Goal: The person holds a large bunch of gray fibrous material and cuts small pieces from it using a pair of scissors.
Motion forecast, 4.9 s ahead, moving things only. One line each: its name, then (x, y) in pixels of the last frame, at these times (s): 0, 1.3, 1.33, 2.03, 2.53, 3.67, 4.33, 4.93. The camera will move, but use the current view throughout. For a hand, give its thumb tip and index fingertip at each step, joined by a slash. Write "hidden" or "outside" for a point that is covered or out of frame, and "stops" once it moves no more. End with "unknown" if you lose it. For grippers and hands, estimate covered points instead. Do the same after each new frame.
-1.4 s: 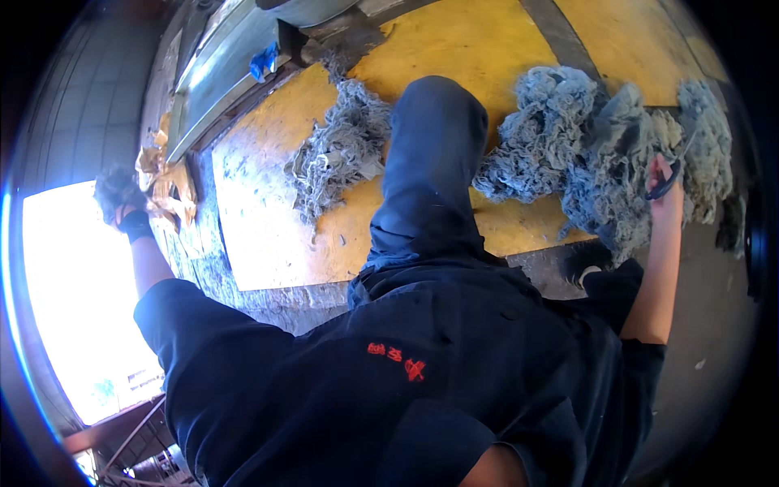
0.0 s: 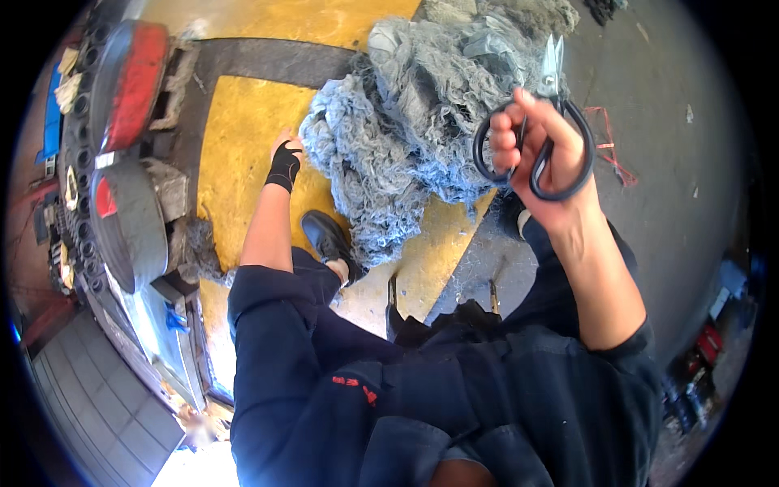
black-handled scissors: (544, 116) (527, 84) (530, 81) (432, 93) (630, 59) (647, 64) hidden hidden
large bunch of gray fibers: (408, 134) (564, 325) (585, 345) (480, 243) (454, 148) (417, 159) (377, 166) (413, 103)
right hand: (527, 90)/(518, 117) (492, 105)/(501, 106) (489, 104)/(500, 107) (428, 148)/(421, 109) (603, 49)/(604, 49) (641, 70)/(608, 52) unknown

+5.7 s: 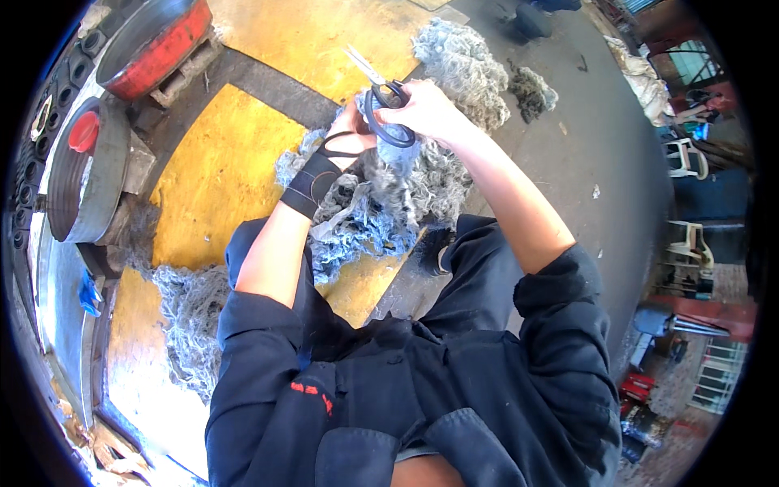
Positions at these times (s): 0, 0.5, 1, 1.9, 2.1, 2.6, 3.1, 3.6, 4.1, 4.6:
black-handled scissors: (382, 97) (431, 116) (395, 118) (397, 111) (375, 122) (414, 100) (493, 106) (457, 105) (400, 99) (404, 114)
large bunch of gray fibers: (377, 195) (380, 160) (399, 158) (400, 169) (408, 175) (399, 164) (404, 163) (422, 168) (410, 184) (410, 191)
left hand: (387, 138)/(381, 101) (310, 104)/(324, 100) (342, 129)/(342, 103) (325, 141)/(330, 110) (333, 140)/(340, 109) (340, 153)/(343, 137) (295, 151)/(297, 147) (348, 158)/(344, 138) (362, 197)/(375, 191) (350, 120)/(347, 126)
right hand: (382, 116)/(394, 105) (404, 124)/(419, 125) (383, 134)/(386, 139) (383, 136)/(381, 120) (368, 142)/(371, 128) (402, 115)/(409, 110) (476, 96)/(480, 95) (435, 89)/(438, 90) (377, 110)/(376, 101) (386, 137)/(407, 134)

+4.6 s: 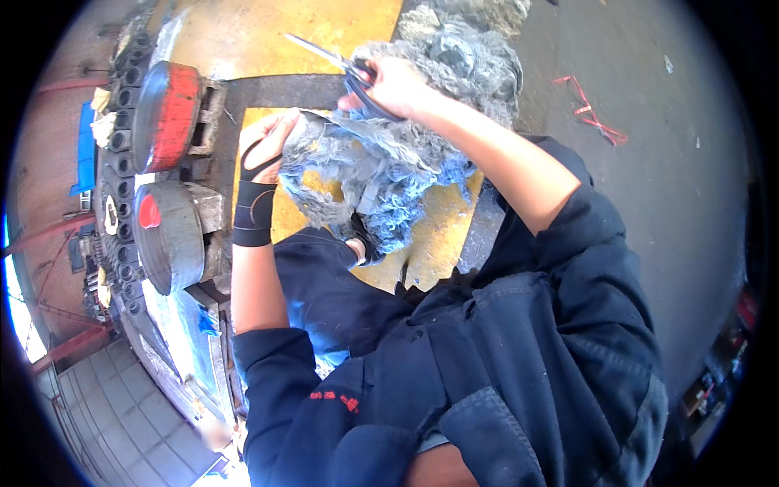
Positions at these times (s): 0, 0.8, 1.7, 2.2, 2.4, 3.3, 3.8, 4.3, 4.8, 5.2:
black-handled scissors: (351, 75) (400, 9) outside (418, 35) (355, 97) (399, 66) (362, 153) (358, 172) (356, 185) (343, 167)
large bunch of gray fibers: (402, 146) (355, 153) (360, 137) (397, 136) (399, 138) (383, 125) (397, 118) (398, 114) (398, 120) (402, 111)
left hand: (297, 117)/(302, 121) (181, 152)/(188, 149) (243, 136)/(251, 137) (327, 143)/(334, 146) (322, 128)/(329, 131) (282, 119)/(290, 125) (293, 127)/(301, 134) (266, 130)/(278, 132) (269, 129)/(279, 131) (285, 127)/(290, 128)
right hand: (343, 109)/(370, 91) (377, 46)/(391, 31) outside (405, 51)/(426, 52) (344, 120)/(376, 115) (387, 83)/(402, 81) (343, 142)/(377, 186) (339, 155)/(359, 210) (340, 166)/(358, 222) (327, 149)/(336, 205)

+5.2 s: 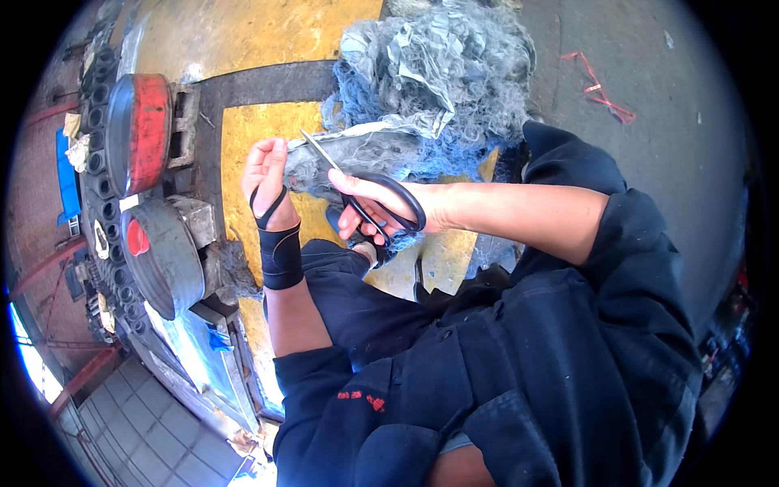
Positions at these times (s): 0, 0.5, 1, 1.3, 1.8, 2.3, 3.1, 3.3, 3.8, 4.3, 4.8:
black-handled scissors: (359, 189) (361, 178) (367, 175) (376, 171) (378, 163) (355, 97) (499, 10) outside (627, 17) (584, 10) (533, 10)
large bunch of gray fibers: (420, 110) (413, 109) (417, 107) (417, 108) (420, 110) (420, 141) (422, 149) (419, 148) (434, 131) (442, 111) (439, 123)
left hand: (277, 144)/(283, 143) (304, 154)/(293, 143) (322, 159)/(330, 124) (338, 160)/(345, 155) (343, 153)/(354, 149) (341, 147)/(350, 140) (208, 202)/(219, 204) (176, 253)/(183, 260) (192, 233)/(194, 237) (436, 149)/(426, 117) (369, 175)/(369, 179)
right hand: (338, 171)/(355, 232) (340, 158)/(356, 219) (344, 161)/(356, 209) (354, 154)/(387, 205) (352, 143)/(388, 192) (342, 148)/(358, 117) outside/(487, 5) outside outside outside (526, 2)/(548, 2)

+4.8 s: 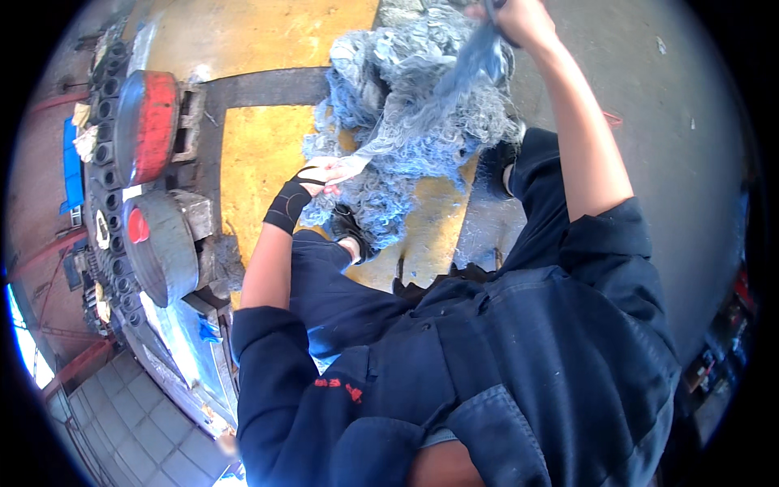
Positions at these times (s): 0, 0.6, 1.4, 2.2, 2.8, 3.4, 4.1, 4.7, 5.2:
black-handled scissors: (493, 12) (376, 192) (354, 167) (345, 111) (372, 63) (358, 80) (366, 221) (360, 206) (358, 218)
large bunch of gray fibers: (408, 122) (403, 121) (394, 116) (398, 120) (386, 147) (379, 163) (433, 95) (446, 92) (415, 96)
gray fiber strip: hidden hidden hidden hidden (239, 243) (262, 371) hidden hidden hidden
left hand: (348, 171)/(350, 175) (306, 156)/(313, 161) (307, 144)/(320, 144) (323, 139)/(336, 144) (162, 275)/(170, 276) (194, 369)/(197, 372) (383, 119)/(379, 120) (427, 75)/(432, 71) (181, 39)/(189, 19)
right hand: (485, 5)/(508, 3) (350, 188)/(388, 220) (330, 163)/(372, 192) (348, 150)/(366, 120) (367, 66)/(378, 62) (366, 94)/(375, 86) (383, 223)/(379, 211) (375, 222)/(367, 218) (375, 219)/(371, 213)

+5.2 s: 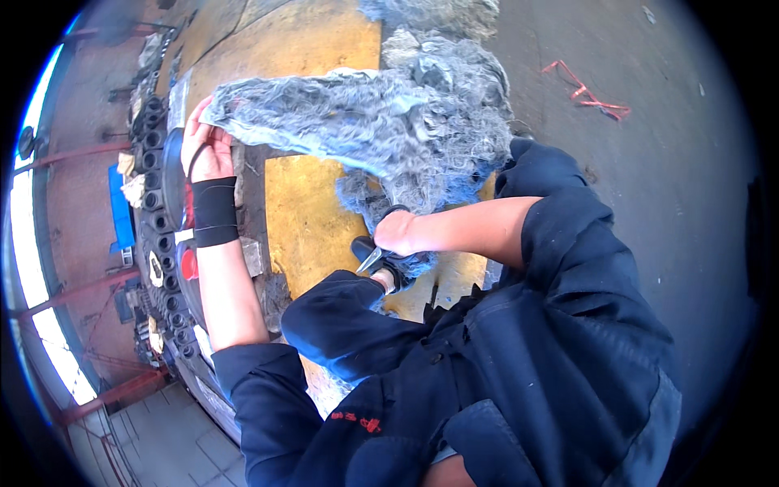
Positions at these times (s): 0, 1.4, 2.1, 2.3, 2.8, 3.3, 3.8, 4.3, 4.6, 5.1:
black-handled scissors: (380, 247) (354, 77) (386, 66) (399, 57) (429, 38) (457, 22) (420, 35) (383, 68) (374, 69) (391, 59)
large bunch of gray fibers: (408, 134) (396, 171) (399, 162) (410, 154) (422, 151) (388, 164) (390, 172) (412, 155) (405, 156) (402, 160)
left hand: (209, 114)/(211, 97) (343, 178)/(342, 165) (408, 193)/(405, 188) (421, 184)/(413, 170) (425, 173)/(418, 165) (244, 174)/(249, 169) (277, 193)/(280, 191) (390, 195)/(381, 178) (410, 158)/(402, 132) (343, 179)/(354, 170)
right hand: (395, 247)/(392, 242) (348, 78)/(349, 53) (372, 22)/(382, 7) (375, 21)/(388, 9) outside outside (412, 29)/(423, 14) (398, 73)/(404, 66) (392, 78)/(395, 69) (400, 70)/(412, 61)

